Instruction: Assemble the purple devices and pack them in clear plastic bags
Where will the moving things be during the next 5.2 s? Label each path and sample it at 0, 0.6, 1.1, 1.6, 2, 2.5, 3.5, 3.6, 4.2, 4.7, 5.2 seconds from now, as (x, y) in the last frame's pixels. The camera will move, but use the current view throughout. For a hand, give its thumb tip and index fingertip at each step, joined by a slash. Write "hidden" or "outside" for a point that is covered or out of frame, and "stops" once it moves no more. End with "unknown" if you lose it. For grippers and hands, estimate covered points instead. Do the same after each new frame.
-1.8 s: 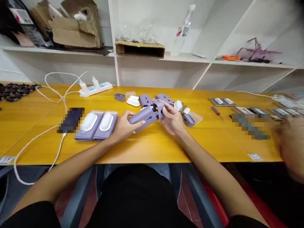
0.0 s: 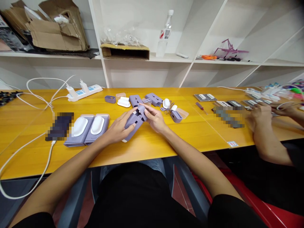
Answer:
purple device body with white end: (133, 124) (127, 128) (126, 133) (128, 135) (128, 131) (129, 132) (129, 133) (129, 133) (130, 133) stops
purple end cap: (142, 112) (139, 114) (138, 115) (139, 115) (141, 114) (137, 118) (137, 123) (138, 123) (140, 122) (142, 122) (142, 124)
left hand: (135, 125)/(138, 109) (135, 117)/(131, 115) (137, 119)/(132, 118) (138, 124)/(135, 122) (137, 121)/(135, 117) (138, 126)/(136, 118) (140, 133)/(138, 124) (140, 134)/(139, 124) (141, 132)/(139, 124) (142, 134)/(141, 123) (142, 135)/(142, 124)
right hand: (143, 110)/(139, 105) (140, 112)/(135, 107) (140, 113)/(135, 108) (139, 114)/(137, 111) (142, 118)/(141, 105) (141, 127)/(138, 112) (143, 132)/(138, 119) (144, 133)/(139, 119) (145, 132)/(142, 119) (147, 131)/(144, 118) (149, 131)/(143, 122)

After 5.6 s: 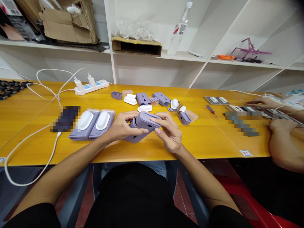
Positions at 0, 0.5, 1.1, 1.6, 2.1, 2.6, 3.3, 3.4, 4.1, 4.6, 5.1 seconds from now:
purple device body with white end: (137, 132) (136, 131) (135, 132) (136, 132) (138, 130) (140, 131) (155, 116) (155, 116) (158, 113) stops
purple end cap: (149, 121) (146, 121) (145, 121) (145, 122) (143, 121) (143, 122) (167, 105) (167, 105) (174, 104) stops
left hand: (150, 132)/(148, 122) (148, 136)/(140, 99) (149, 139)/(138, 97) (149, 140)/(140, 99) (147, 134)/(141, 112) (146, 131)/(140, 112) (141, 126)/(144, 105) (143, 126)/(145, 108) (150, 125)/(143, 127) (150, 128)/(143, 130) (148, 125)/(139, 129)
right hand: (156, 130)/(150, 120) (153, 129)/(149, 118) (152, 129)/(147, 118) (151, 129)/(145, 117) (147, 134)/(150, 112) (142, 137)/(146, 115) (160, 116)/(169, 102) (161, 114)/(167, 101) (162, 115)/(179, 100) (163, 114)/(172, 101) (161, 115)/(175, 102)

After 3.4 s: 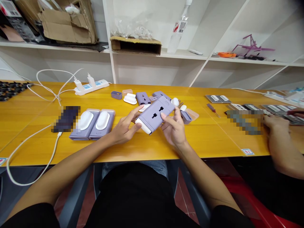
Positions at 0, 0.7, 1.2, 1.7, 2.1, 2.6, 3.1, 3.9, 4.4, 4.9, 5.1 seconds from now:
purple device body with white end: (154, 115) (157, 112) (156, 113) (156, 112) (158, 111) (151, 116) (141, 125) (146, 123) (148, 122) (148, 121) (148, 123)
purple end cap: (167, 104) (173, 103) (172, 103) (172, 103) (174, 102) (162, 107) (140, 137) (139, 138) (138, 135) (136, 131) (134, 132)
left hand: (142, 126)/(145, 107) (150, 124)/(143, 126) (149, 127)/(142, 129) (148, 124)/(138, 128) (147, 122)/(141, 128) (146, 127)/(145, 102) (150, 131)/(146, 120) (150, 132)/(150, 120) (144, 120)/(151, 124) (147, 129)/(148, 124) (146, 133)/(148, 127)
right hand: (161, 113)/(167, 100) (162, 115)/(178, 99) (162, 113)/(172, 100) (161, 114)/(175, 101) (162, 113)/(177, 100) (162, 110)/(164, 111) (149, 123)/(146, 113) (152, 123)/(156, 109) (156, 116)/(156, 105) (153, 119)/(154, 108) (157, 117)/(154, 111)

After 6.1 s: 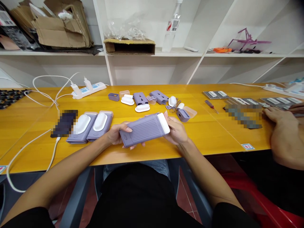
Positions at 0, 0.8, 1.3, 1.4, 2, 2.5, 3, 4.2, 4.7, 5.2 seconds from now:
purple device body with white end: (145, 129) (145, 121) (145, 120) (144, 119) (145, 118) (134, 107) (146, 120) (150, 117) (151, 114) (151, 114)
purple end cap: (126, 136) (131, 130) (133, 131) (132, 131) (132, 130) (126, 122) (132, 129) (136, 119) (138, 114) (137, 115)
left hand: (131, 131)/(149, 130) (143, 132)/(144, 118) (142, 132)/(143, 112) (142, 131)/(142, 111) (140, 132)/(144, 111) (136, 120)/(132, 103) (142, 121)/(146, 118) (141, 119)/(140, 113) (138, 120)/(136, 105) (136, 123)/(130, 102)

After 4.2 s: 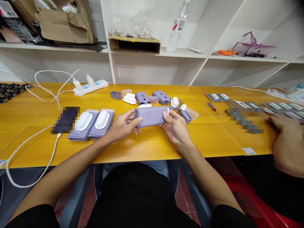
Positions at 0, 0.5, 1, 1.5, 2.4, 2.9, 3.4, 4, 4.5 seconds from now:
purple device body with white end: (152, 117) (154, 114) (154, 114) (155, 114) (154, 109) (144, 118) (142, 119) (142, 130) (140, 134)
purple end cap: (139, 118) (141, 113) (139, 114) (142, 113) (142, 105) (128, 118) (125, 118) stops
left hand: (144, 119)/(142, 113) (141, 119)/(139, 104) (139, 123)/(133, 100) (140, 118)/(129, 108) (131, 106)/(124, 105) (136, 111)/(131, 96) (139, 108)/(131, 114) (131, 111)/(132, 113) (130, 112)/(131, 114)
right hand: (162, 112)/(162, 111) (164, 111)/(165, 110) (162, 112)/(165, 110) (164, 111)/(165, 111) (165, 110)/(167, 112) (153, 119)/(156, 114) (159, 128)/(157, 112) (159, 147)/(150, 119) (154, 154)/(150, 123)

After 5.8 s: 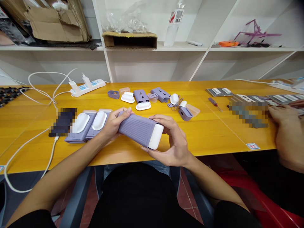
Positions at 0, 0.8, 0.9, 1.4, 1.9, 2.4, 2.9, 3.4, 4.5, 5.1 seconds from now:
purple device body with white end: (141, 130) (140, 129) (140, 129) (139, 129) (138, 127) (138, 129) (137, 125) (133, 115) (144, 119) (138, 117)
purple end cap: (123, 122) (123, 122) (123, 122) (122, 122) (121, 122) (121, 123) (120, 121) (117, 115) (130, 125) (138, 129)
left hand: (132, 108)/(131, 117) (133, 108)/(130, 117) (133, 107)/(130, 116) (133, 107)/(131, 115) (133, 108)/(130, 114) (133, 108)/(130, 115) (131, 105)/(128, 114) (124, 99)/(122, 110) (144, 126)/(137, 116) (143, 126)/(138, 113)
right hand: (143, 150)/(152, 121) (141, 149)/(152, 119) (142, 151)/(154, 118) (143, 153)/(159, 123) (144, 147)/(155, 119) (148, 148)/(156, 121) (146, 145)/(156, 114) (153, 132)/(153, 122) (158, 117)/(155, 112) (155, 98)/(151, 99)

